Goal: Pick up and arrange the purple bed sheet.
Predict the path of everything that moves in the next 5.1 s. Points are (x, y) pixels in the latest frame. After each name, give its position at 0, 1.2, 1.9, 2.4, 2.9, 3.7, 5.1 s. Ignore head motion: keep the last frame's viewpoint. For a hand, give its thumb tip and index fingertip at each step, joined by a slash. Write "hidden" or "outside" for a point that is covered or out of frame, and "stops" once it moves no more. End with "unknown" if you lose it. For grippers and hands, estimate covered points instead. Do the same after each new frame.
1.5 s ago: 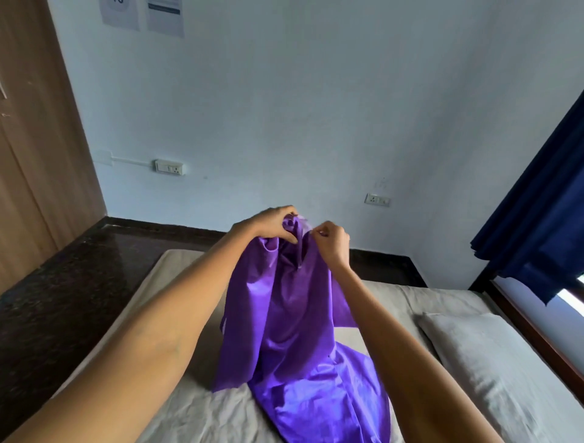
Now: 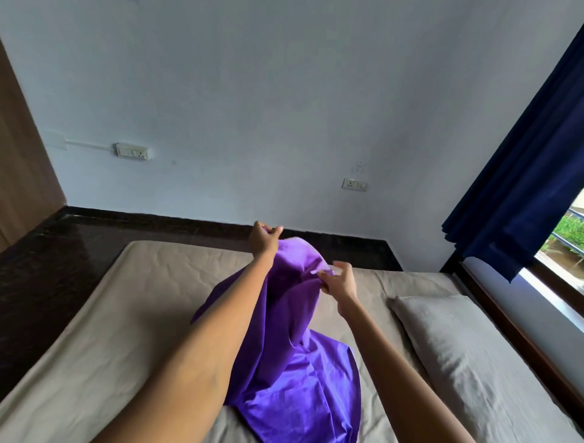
purple satin bed sheet: (287, 343) (295, 372) (296, 367) (296, 368) (294, 369) (291, 363) (278, 367)
left hand: (286, 232)/(279, 233) (296, 276)/(296, 277) (301, 261)/(300, 267) (295, 268)/(295, 266) (285, 258)/(290, 257) (294, 248)/(292, 247) (262, 244)/(266, 243)
right hand: (318, 274)/(327, 261) (296, 283)/(295, 281) (307, 256)/(302, 251) (303, 265)/(295, 259) (292, 258)/(292, 259) (288, 240)/(290, 242) (267, 244)/(274, 246)

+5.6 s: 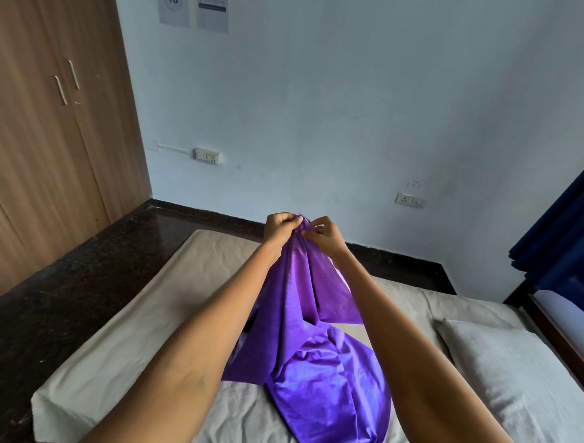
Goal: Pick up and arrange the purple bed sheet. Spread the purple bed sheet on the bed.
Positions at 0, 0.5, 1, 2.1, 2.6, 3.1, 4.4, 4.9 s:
purple satin bed sheet: (303, 336) (274, 290) (247, 270) (241, 261) (239, 267) (257, 275) (291, 131) (291, 170)
left hand: (300, 220)/(300, 223) (259, 152)/(260, 152) (199, 149)/(200, 151) (194, 148)/(192, 147) (220, 161)/(214, 161) (227, 195)/(226, 198) (238, 33)/(243, 29) (242, 101)/(243, 89)
right hand: (301, 237)/(310, 229) (296, 251)/(313, 231) (343, 242)/(353, 228) (329, 172)/(330, 170) (338, 177)/(343, 174) (329, 211)/(325, 215) (364, 26)/(357, 31) (380, 70)/(367, 79)

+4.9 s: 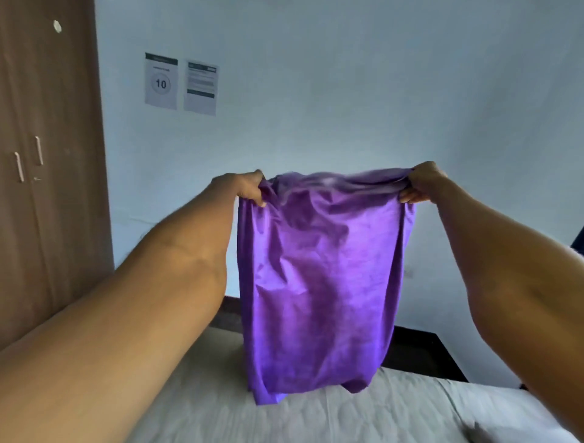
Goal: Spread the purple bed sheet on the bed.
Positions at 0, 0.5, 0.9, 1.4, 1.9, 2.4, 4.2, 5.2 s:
purple satin bed sheet: (321, 285) (302, 332) (280, 260) (232, 199) (199, 239) (183, 263) (202, 233) (168, 253)
left hand: (259, 205)/(257, 189) (238, 249)/(234, 246) (212, 176)/(213, 174) (158, 110)/(168, 112) (129, 172)/(137, 168) (128, 202)/(136, 205) (142, 161)/(149, 161) (62, 198)/(74, 196)
right hand: (420, 181)/(407, 189) (364, 235)/(359, 246) (318, 179)/(316, 160) (282, 132)/(275, 123) (242, 174)/(238, 169) (232, 204)/(223, 209) (240, 174)/(234, 166) (238, 208)/(231, 212)

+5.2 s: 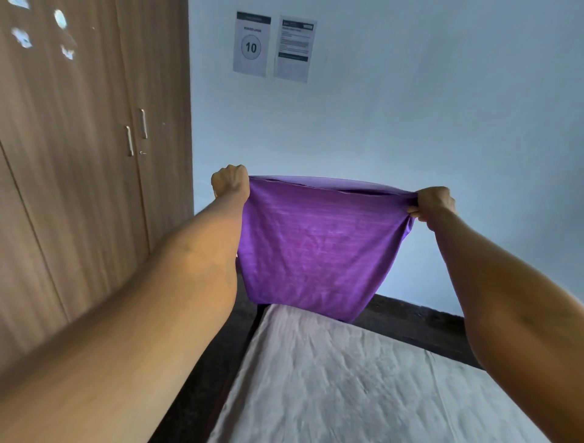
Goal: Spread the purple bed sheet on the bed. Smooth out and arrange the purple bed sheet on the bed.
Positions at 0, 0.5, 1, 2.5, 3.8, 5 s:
purple satin bed sheet: (319, 245) (310, 342) outside outside outside outside
left hand: (230, 183)/(235, 180) (186, 325)/(192, 322) outside outside outside outside
right hand: (426, 201)/(412, 204) (442, 367)/(435, 355) outside outside outside outside

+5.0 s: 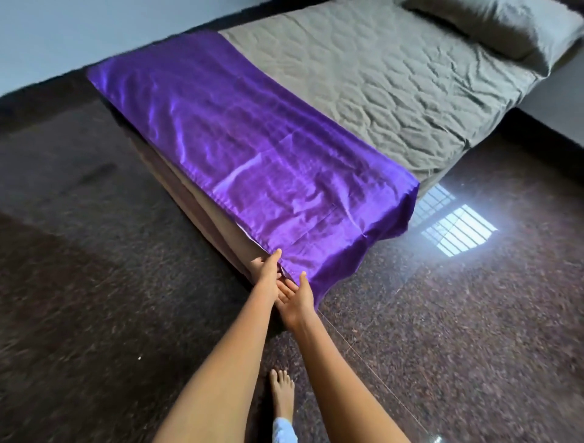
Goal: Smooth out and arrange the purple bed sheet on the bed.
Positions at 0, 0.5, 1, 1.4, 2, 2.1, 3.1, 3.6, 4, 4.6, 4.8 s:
purple satin bed sheet: (260, 155) (257, 150) (252, 167) (251, 163) (254, 156) (254, 156) (254, 156) (254, 156) (258, 145) (231, 155) (229, 155)
left hand: (282, 250)/(277, 258) (304, 260)/(295, 264) (281, 304)/(280, 304) (280, 304)/(268, 290) (268, 234)/(273, 234) (257, 216)/(265, 218) (106, 43)/(118, 47) (148, 52)/(147, 53) (147, 61)/(146, 55) (147, 76)/(140, 63) (143, 76)/(144, 66)

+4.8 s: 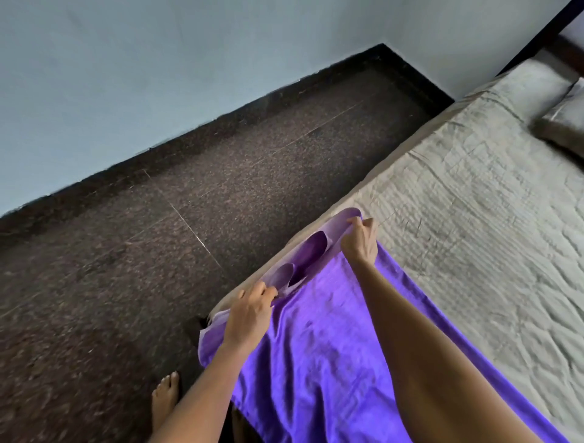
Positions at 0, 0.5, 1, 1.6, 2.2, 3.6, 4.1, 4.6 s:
purple satin bed sheet: (347, 361) (340, 359) (341, 350) (338, 361) (349, 370) (304, 341) (318, 347) (328, 355)
left hand: (267, 315)/(273, 304) (301, 254)/(300, 237) (300, 285)/(282, 251) (294, 291)/(275, 262) (270, 303)/(252, 293) (229, 252)/(220, 229) (280, 275)/(270, 249) (281, 277)/(269, 251)
right hand: (352, 234)/(349, 224) (316, 236)/(331, 222) (341, 239)/(360, 220) (323, 267)/(314, 234) (326, 244)/(322, 243) (290, 204)/(299, 191) (321, 218)/(344, 212) (320, 218)/(332, 204)

